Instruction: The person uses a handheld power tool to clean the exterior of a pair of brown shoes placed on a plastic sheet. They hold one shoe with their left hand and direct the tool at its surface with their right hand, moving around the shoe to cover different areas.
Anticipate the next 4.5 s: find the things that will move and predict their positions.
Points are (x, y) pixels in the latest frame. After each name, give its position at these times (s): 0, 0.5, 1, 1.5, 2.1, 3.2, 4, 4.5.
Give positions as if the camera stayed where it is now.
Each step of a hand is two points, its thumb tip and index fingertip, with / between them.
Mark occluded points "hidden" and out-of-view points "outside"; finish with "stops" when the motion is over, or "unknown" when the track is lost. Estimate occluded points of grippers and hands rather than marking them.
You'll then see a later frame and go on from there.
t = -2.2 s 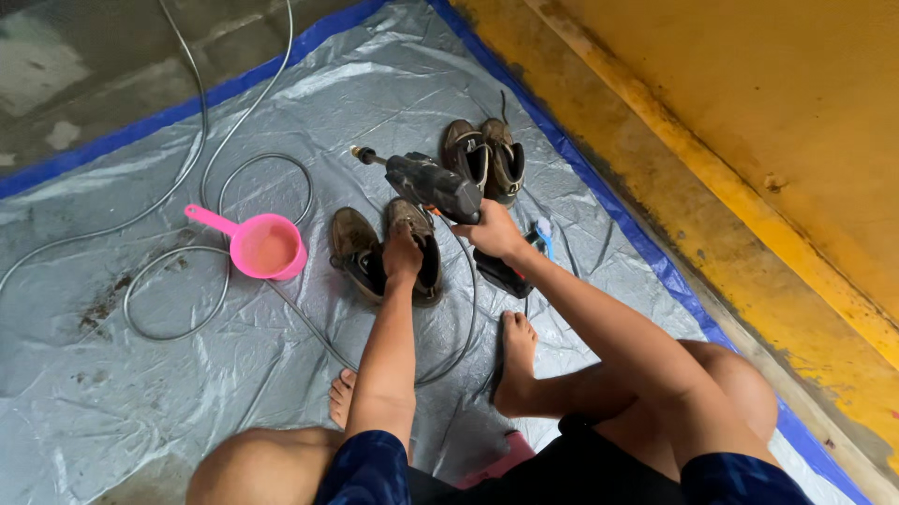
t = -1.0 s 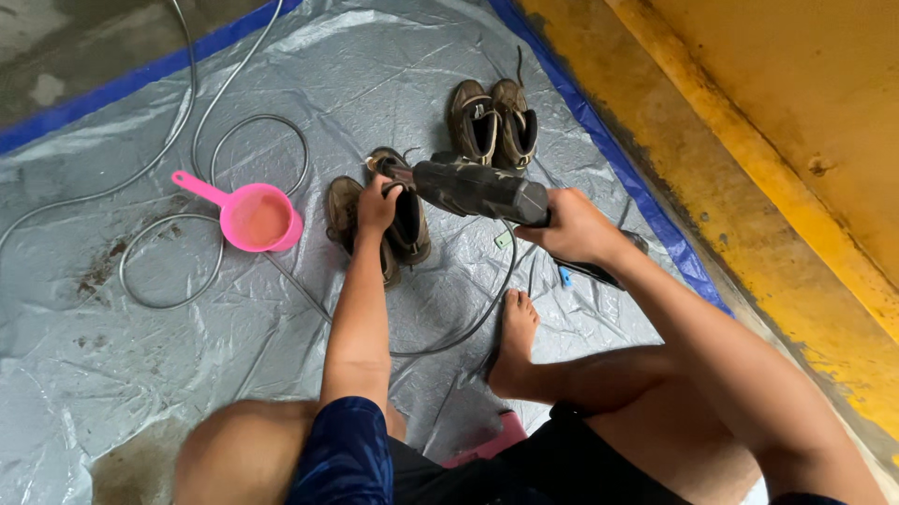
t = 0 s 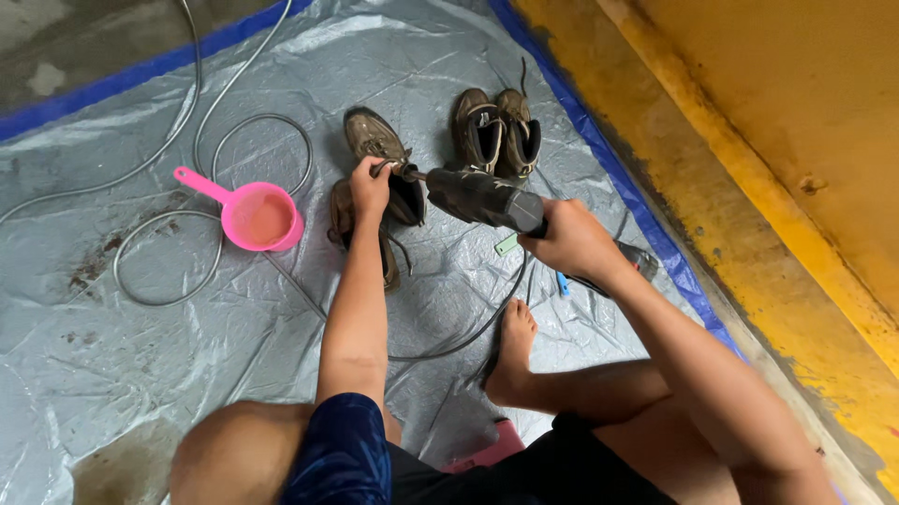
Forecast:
black cordless pressure washer gun: (506, 206) (484, 213) (475, 217) (481, 216) (503, 216) (482, 235) (482, 249) (475, 248)
brown lace-up shoe: (384, 160) (386, 145) (378, 157) (388, 184) (385, 168) (389, 153) stops
left hand: (387, 164)/(385, 160) (390, 143)/(389, 139) (381, 175)/(386, 170) (411, 210)/(392, 174) (410, 217)/(399, 168) (399, 223)/(406, 171) (398, 213)/(410, 171) (401, 215)/(408, 169)
right hand: (516, 244)/(529, 232) (496, 249)/(507, 238) (488, 248)/(497, 241) (491, 251)/(501, 242) (511, 253)/(522, 243) (503, 267)/(502, 246) (508, 282)/(502, 249) (505, 273)/(493, 244)

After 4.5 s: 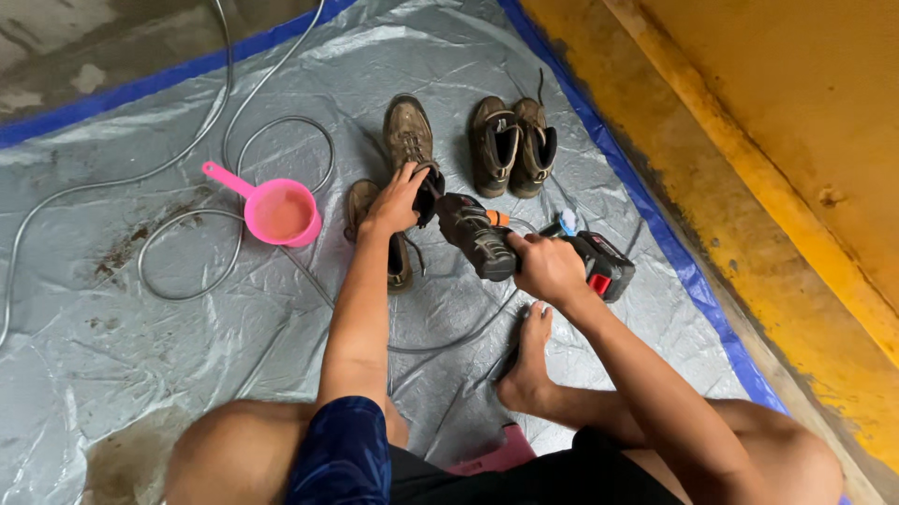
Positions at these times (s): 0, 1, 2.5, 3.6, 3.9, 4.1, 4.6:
black cordless pressure washer gun: (492, 248) (516, 254) (484, 269) (474, 256) (475, 264) stops
left hand: (418, 215)/(427, 171) (419, 196)/(429, 184) (417, 199)/(431, 182) (416, 200)/(430, 174) (414, 201)/(426, 173) (414, 200)/(425, 172) (425, 195)/(432, 168)
right hand: (521, 273)/(509, 244) (540, 286)/(535, 253) (508, 289)/(503, 271) (499, 269)/(490, 246) (498, 272)/(489, 254) (495, 275)/(485, 259) (492, 281)/(484, 261)

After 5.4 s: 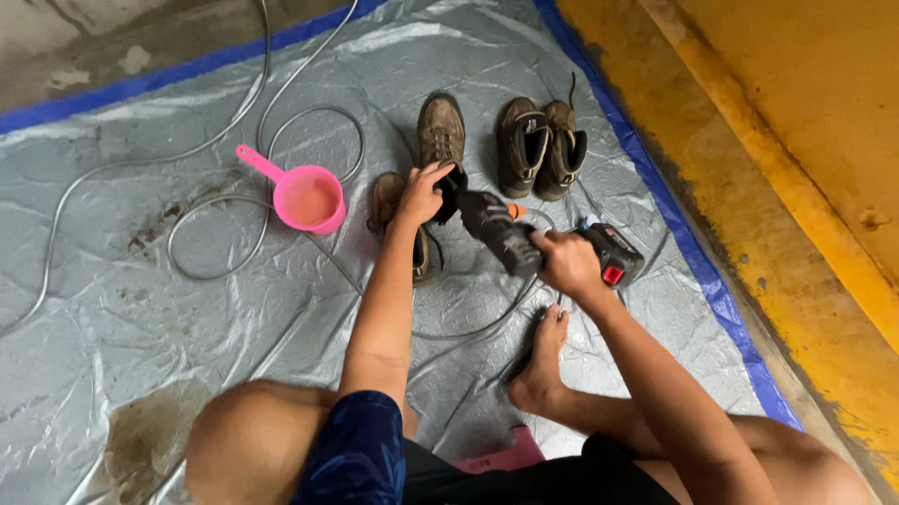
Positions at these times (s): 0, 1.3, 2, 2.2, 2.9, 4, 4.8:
black cordless pressure washer gun: (513, 243) (505, 266) (534, 235) (533, 237) (529, 243) (560, 232) (570, 233)
brown lace-up shoe: (442, 150) (411, 165) (417, 137) (420, 131) (419, 125) (459, 164) (461, 160)
left hand: (440, 192)/(456, 164) (430, 175)/(380, 169) (434, 138)/(379, 128) (434, 131)/(381, 117) (438, 126)/(388, 105) (459, 193)/(448, 172) (454, 191)/(445, 171)
right hand: (541, 262)/(534, 244) (528, 292)/(522, 265) (552, 253)/(551, 240) (545, 252)/(549, 251) (535, 250)/(540, 255) (563, 263)/(579, 261) (588, 266)/(592, 239)

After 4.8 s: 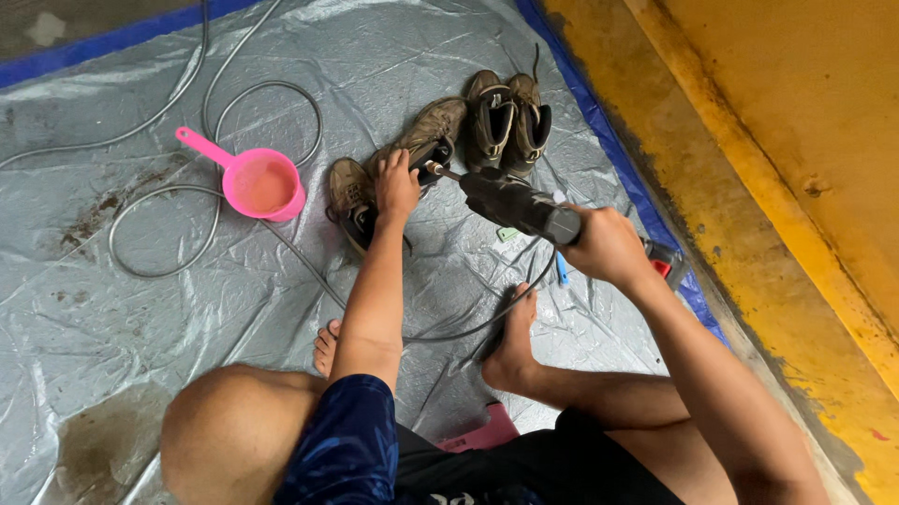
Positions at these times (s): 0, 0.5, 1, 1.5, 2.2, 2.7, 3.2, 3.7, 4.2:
black cordless pressure washer gun: (535, 213) (555, 197) (549, 218) (521, 212) (514, 194) (505, 192) (510, 190) (554, 197) (567, 199)
brown lace-up shoe: (423, 139) (420, 140) (423, 136) (421, 143) (417, 145) (421, 144) (422, 143) (436, 145) (442, 144)
left hand: (417, 172)/(407, 150) (410, 181)/(417, 169) (401, 166)/(414, 159) (390, 162)/(403, 146) (399, 167)/(403, 145) (404, 168)/(405, 143) (424, 170)/(419, 145) (430, 213)/(449, 181) (438, 207)/(459, 177)
right hand: (554, 246)/(556, 219) (594, 230)/(581, 187) (597, 249)/(570, 204) (568, 222)/(541, 192) (561, 206)/(540, 180) (554, 212)/(531, 179) (556, 216)/(532, 180) (594, 223)/(578, 191) (598, 229)/(601, 204)

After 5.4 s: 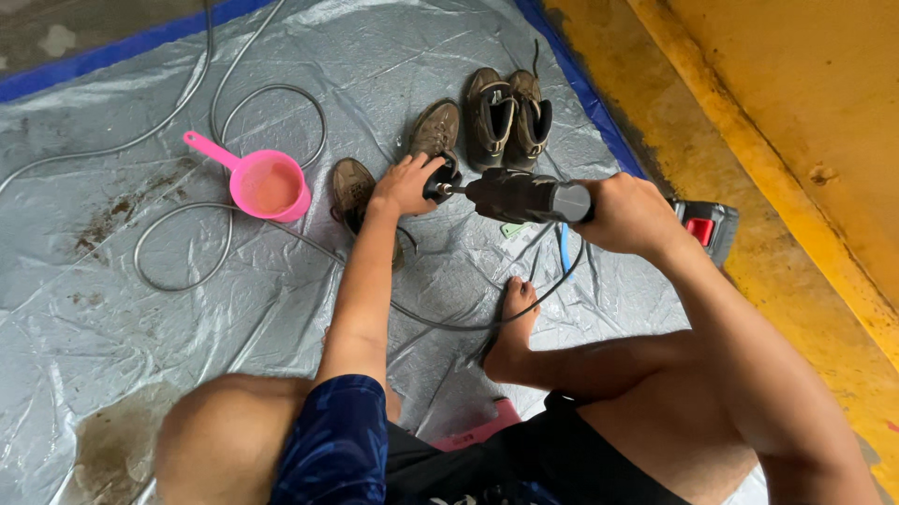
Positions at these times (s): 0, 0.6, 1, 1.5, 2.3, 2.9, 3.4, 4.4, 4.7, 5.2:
black cordless pressure washer gun: (542, 199) (546, 192) (538, 183) (508, 201) (501, 222) (521, 217) (504, 218) (528, 204) (536, 205) (542, 204)
brown lace-up shoe: (434, 146) (438, 149) (416, 103) (421, 119) (423, 160) (413, 136) (437, 143) (429, 136) (420, 133) (418, 134)
left hand: (433, 203)/(445, 162) (427, 157)/(425, 159) (406, 140)/(404, 131) (415, 167)/(408, 155) (443, 153)/(405, 137) (439, 142)/(390, 123) (452, 163)/(413, 141) (416, 168)/(417, 151) (407, 168)/(406, 152) (419, 171)/(410, 155)
right hand: (575, 228)/(576, 202) (584, 221)/(566, 181) (580, 213)/(560, 174) (551, 223)/(531, 193) (540, 236)/(519, 208) (558, 232)/(541, 210) (538, 242)/(520, 212) (559, 234)/(549, 201) (561, 235)/(555, 204) (561, 233)/(580, 218)

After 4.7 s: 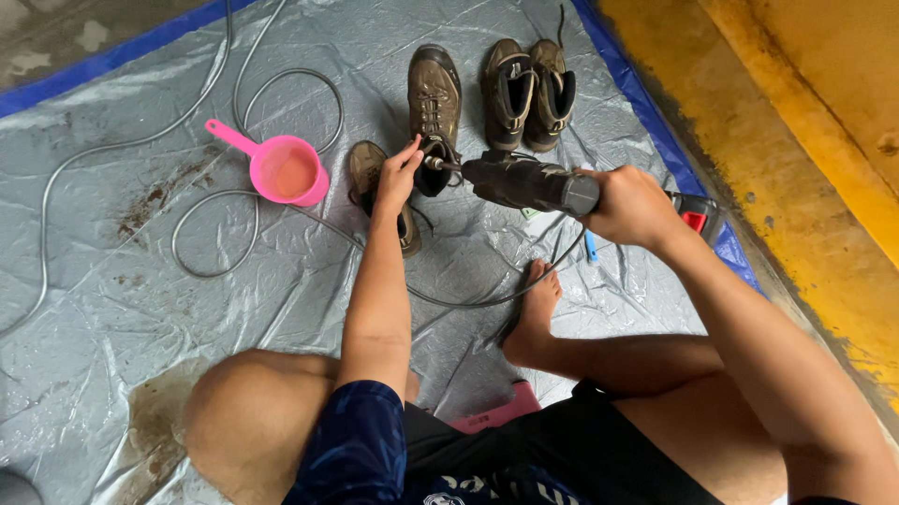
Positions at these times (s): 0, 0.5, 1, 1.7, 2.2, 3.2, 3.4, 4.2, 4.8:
black cordless pressure washer gun: (551, 187) (556, 186) (557, 187) (564, 186) (575, 189) (567, 196) (566, 192) (553, 194) (574, 176)
brown lace-up shoe: (434, 114) (432, 114) (429, 114) (409, 117) (417, 116) (423, 111) (421, 109) (433, 105) (435, 140)
left hand: (421, 150)/(421, 133) (433, 153)/(424, 136) (438, 154)/(424, 136) (442, 138)/(405, 125) (438, 141)/(414, 126) (439, 141)/(419, 123) (431, 138)/(427, 120) (432, 139)/(437, 116) (460, 180)/(441, 162)
right hand: (577, 219)/(572, 185) (575, 217)/(597, 201) (577, 222)/(602, 206) (598, 224)/(596, 183) (603, 226)/(606, 189) (612, 236)/(601, 191) (608, 230)/(595, 181) (601, 231)/(582, 189) (587, 212)/(609, 199)

